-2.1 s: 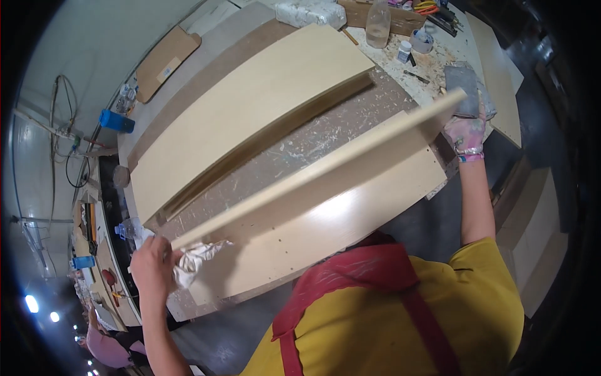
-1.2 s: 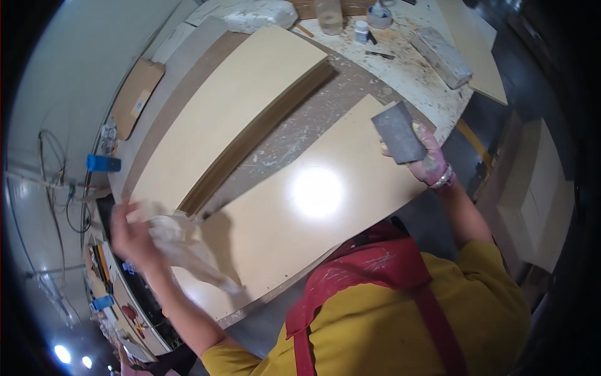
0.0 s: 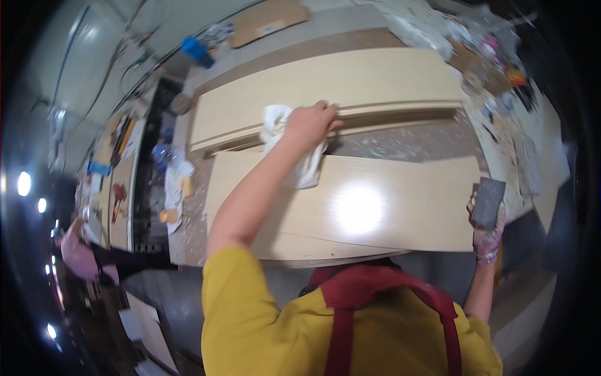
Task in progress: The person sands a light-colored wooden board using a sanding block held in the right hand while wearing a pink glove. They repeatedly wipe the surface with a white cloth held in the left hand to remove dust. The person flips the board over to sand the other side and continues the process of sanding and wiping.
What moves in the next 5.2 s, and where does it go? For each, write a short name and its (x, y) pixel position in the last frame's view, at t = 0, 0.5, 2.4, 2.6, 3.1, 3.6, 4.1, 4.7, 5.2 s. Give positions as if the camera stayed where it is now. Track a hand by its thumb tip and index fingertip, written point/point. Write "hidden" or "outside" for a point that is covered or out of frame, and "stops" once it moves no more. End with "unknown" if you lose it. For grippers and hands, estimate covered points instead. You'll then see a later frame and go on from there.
grey sanding block: (487, 203) (478, 188) (485, 198) (477, 169) (493, 162) (368, 165) (344, 174) (284, 194) (215, 197)
white cloth: (299, 155) (273, 210) (388, 204) (389, 204) (385, 198) (348, 223) (354, 238) (297, 233) (296, 231)
wide light wooden board with drilled holes: (352, 202) (396, 209) (409, 200) (411, 201) (411, 199) (386, 215) (341, 214) (280, 221) (275, 230)
left hand: (339, 127)/(332, 112) (305, 183)/(292, 177) (403, 171)/(402, 157) (404, 172)/(401, 158) (383, 161)/(381, 158) (353, 241)/(352, 215) (355, 255)/(358, 232) (317, 257)/(319, 236) (315, 257)/(318, 236)
right hand: (503, 207)/(490, 191) (480, 195)/(487, 177) (480, 208)/(487, 187) (476, 177)/(484, 160) (488, 173)/(494, 156) (379, 175)/(379, 160) (349, 191)/(343, 168) (288, 202)/(279, 178) (207, 206)/(212, 187)

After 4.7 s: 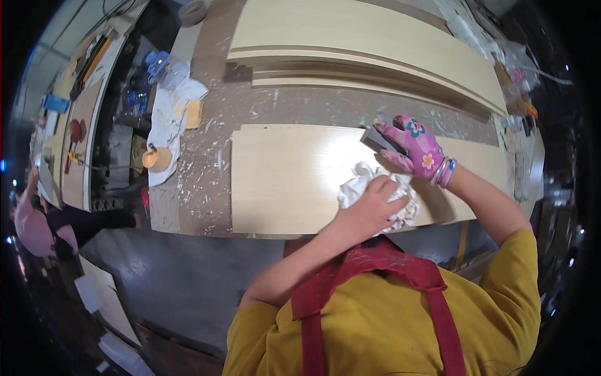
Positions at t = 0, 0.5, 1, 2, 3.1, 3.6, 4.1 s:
grey sanding block: (378, 142) (257, 128) (230, 110) (227, 117) (279, 231) (388, 224) (449, 201)
white cloth: (371, 191) (370, 188) (373, 188) (371, 188) (257, 131) (412, 149) (413, 145)
wide light wooden board with drilled holes: (347, 174) (334, 184) (335, 179) (339, 182) (383, 176) (427, 176) (431, 175)
left hand: (392, 220)/(408, 197) (396, 220)/(408, 197) (401, 224)/(411, 198) (398, 214)/(408, 194) (253, 137)/(248, 112) (409, 160)/(423, 137) (410, 152)/(420, 132)
right hand: (382, 152)/(374, 121) (247, 139)/(249, 113) (236, 120)/(234, 104) (236, 126)/(228, 104) (287, 246)/(289, 233) (386, 243)/(396, 216) (435, 214)/(447, 193)

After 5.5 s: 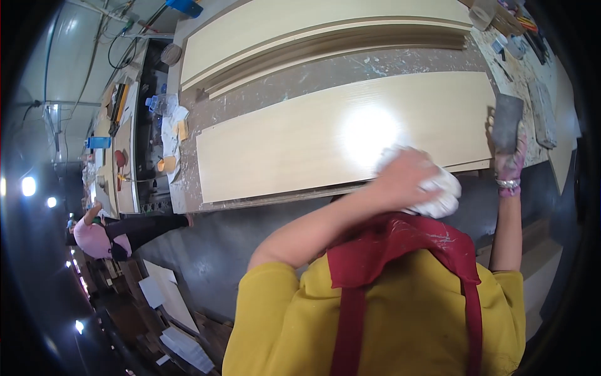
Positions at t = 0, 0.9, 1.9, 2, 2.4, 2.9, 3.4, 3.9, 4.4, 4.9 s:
grey sanding block: (507, 123) (510, 134) (533, 129) (533, 128) (523, 138) (456, 126) (506, 122) (508, 114) (485, 121) (483, 112)
white cloth: (432, 188) (369, 125) (207, 100) (208, 119) (253, 201) (274, 207) (279, 206) (310, 211) (205, 134) (219, 249)
wide light wooden board with drilled holes: (343, 134) (424, 124) (423, 102) (418, 107) (407, 149) (367, 148) (367, 151) (378, 146) (369, 149) (359, 154)
left hand: (434, 194)/(435, 175) (384, 116)/(380, 96) (259, 125)/(254, 108) (261, 146)/(266, 124) (292, 216)/(305, 185) (308, 206)/(315, 186) (310, 212)/(322, 185) (314, 182)/(307, 178) (204, 140)/(190, 140) (216, 247)/(212, 249)
right hand: (518, 129)/(504, 112) (522, 144)/(511, 125) (547, 148)/(536, 123) (545, 145)/(533, 121) (535, 150)/(520, 125) (466, 136)/(469, 110) (508, 120)/(515, 106) (515, 118)/(512, 100) (487, 129)/(488, 103) (486, 120)/(483, 96)

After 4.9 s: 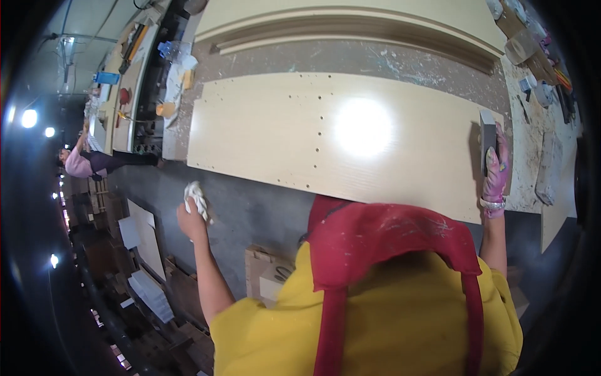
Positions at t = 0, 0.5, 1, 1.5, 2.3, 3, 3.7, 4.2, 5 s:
grey sanding block: (487, 139) (490, 137) (491, 141) (496, 145) (528, 223) (516, 167) (426, 172) (386, 93) (415, 37)
white cloth: (196, 200) (295, 200) (170, 168) (189, 115) (458, 260) (244, 197) (230, 102) (166, 22) outside
wide light wooden board with drilled holes: (347, 139) (345, 132) (343, 132) (338, 127) (409, 148) (374, 137) (415, 83) (401, 26) (383, 6)
left hand: (194, 197)/(190, 199) (300, 186)/(291, 173) (162, 168)/(157, 170) (187, 118)/(177, 117) (449, 261)/(457, 260) (290, 185)/(287, 147) (238, 58)/(230, 50) outside outside
right hand: (488, 148)/(493, 124) (497, 147)/(498, 127) (497, 147)/(500, 129) (506, 151)/(507, 133) (535, 240)/(535, 222) (529, 179)/(517, 155) (441, 172)/(422, 144) (405, 98)/(393, 99) (436, 31)/(414, 24)

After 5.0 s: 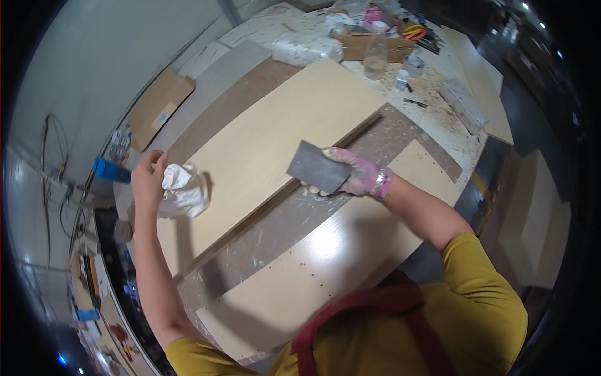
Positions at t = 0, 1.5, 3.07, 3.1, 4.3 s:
grey sanding block: (318, 168) (482, 142) (480, 168) (478, 169) (414, 142)
white cloth: (183, 191) (236, 312) (464, 220) (451, 206) (369, 184)
wide light wooden board with drilled holes: (268, 150) (231, 138) stops
left hand: (166, 157)/(163, 159) (224, 324)/(221, 321) (445, 210)/(440, 198) (438, 201)/(432, 188) (363, 187)/(354, 173)
right hand: (328, 149)/(308, 156) (493, 139)/(473, 130) (487, 170)/(478, 155) (483, 172)/(475, 154) (414, 152)/(412, 129)

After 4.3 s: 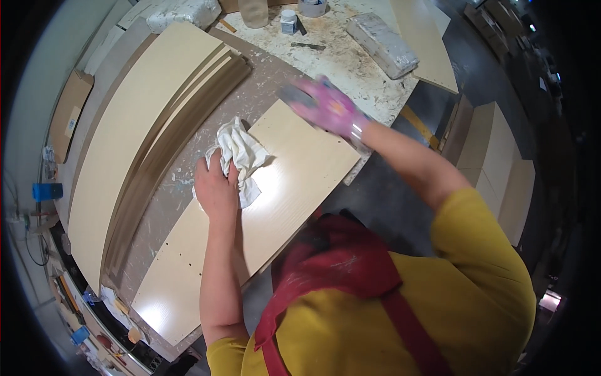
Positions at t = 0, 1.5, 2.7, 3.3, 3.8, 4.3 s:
grey sanding block: (296, 97) (267, 116) (133, 305) (151, 335) (153, 331) (202, 317)
white cloth: (239, 158) (240, 255) (217, 292) (209, 296) (216, 303) (153, 294)
left hand: (231, 163)/(217, 148) (243, 271)/(235, 253) (231, 305)/(218, 291) (223, 307)/(209, 296) (214, 300)/(200, 291) (150, 295)/(135, 286)
right hand: (293, 110)/(295, 80) (264, 129)/(263, 104) (138, 310)/(131, 297) (160, 338)/(146, 333) (160, 330)/(147, 330) (218, 322)/(194, 317)

